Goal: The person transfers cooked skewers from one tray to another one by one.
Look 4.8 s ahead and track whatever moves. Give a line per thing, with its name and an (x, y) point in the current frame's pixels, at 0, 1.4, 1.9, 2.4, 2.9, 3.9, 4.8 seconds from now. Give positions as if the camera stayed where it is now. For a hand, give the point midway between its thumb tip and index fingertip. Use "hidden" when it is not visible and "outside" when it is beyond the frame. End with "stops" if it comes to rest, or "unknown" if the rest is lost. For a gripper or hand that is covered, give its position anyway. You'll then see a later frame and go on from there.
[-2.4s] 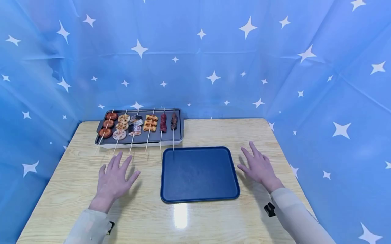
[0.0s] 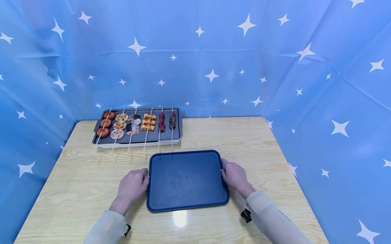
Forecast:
right hand: (227, 165) (221, 167) (221, 167) (220, 160) (203, 151) (179, 147) (175, 146)

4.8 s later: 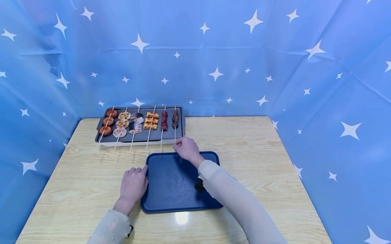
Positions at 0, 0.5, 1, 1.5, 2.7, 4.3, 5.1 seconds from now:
dark brown meat skewer: (175, 121) (176, 121) (178, 118) (190, 120) (213, 144) (214, 168) (216, 168)
right hand: (178, 146) (181, 147) (184, 147) (197, 152) (222, 179) (226, 206) (226, 205)

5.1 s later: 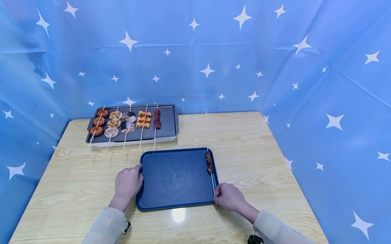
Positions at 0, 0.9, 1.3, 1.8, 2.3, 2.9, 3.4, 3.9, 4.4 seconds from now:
right hand: (221, 200) (220, 198) (221, 195) (216, 177) (204, 161) (185, 153) (167, 146) (158, 142) (158, 146)

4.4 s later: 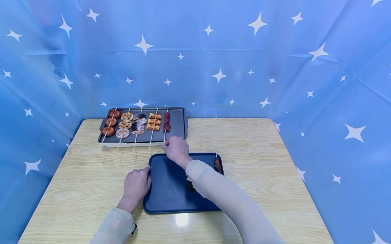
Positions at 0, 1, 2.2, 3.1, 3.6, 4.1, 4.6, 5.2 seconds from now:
red meat skewer: (167, 123) (166, 124) (176, 119) (192, 125) (200, 131) (201, 136) (199, 150) (203, 161)
right hand: (167, 149) (170, 150) (183, 150) (198, 159) (204, 165) (208, 172) (207, 186) (211, 198)

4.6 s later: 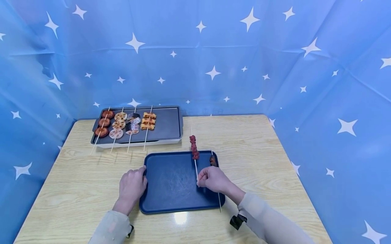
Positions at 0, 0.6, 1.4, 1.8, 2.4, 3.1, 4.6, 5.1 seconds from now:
red meat skewer: (194, 148) (198, 159) (203, 164) (203, 164) (203, 164) (206, 166) (205, 169) (204, 169)
right hand: (203, 184) (208, 196) (212, 200) (213, 199) (213, 198) (214, 200) stops

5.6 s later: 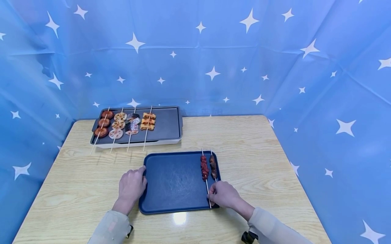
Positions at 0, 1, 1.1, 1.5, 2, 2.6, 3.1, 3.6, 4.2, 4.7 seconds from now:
right hand: (214, 199) (208, 178) (205, 175) (191, 166) (171, 155) (153, 149) (149, 149) (148, 148) (147, 148) (150, 148)

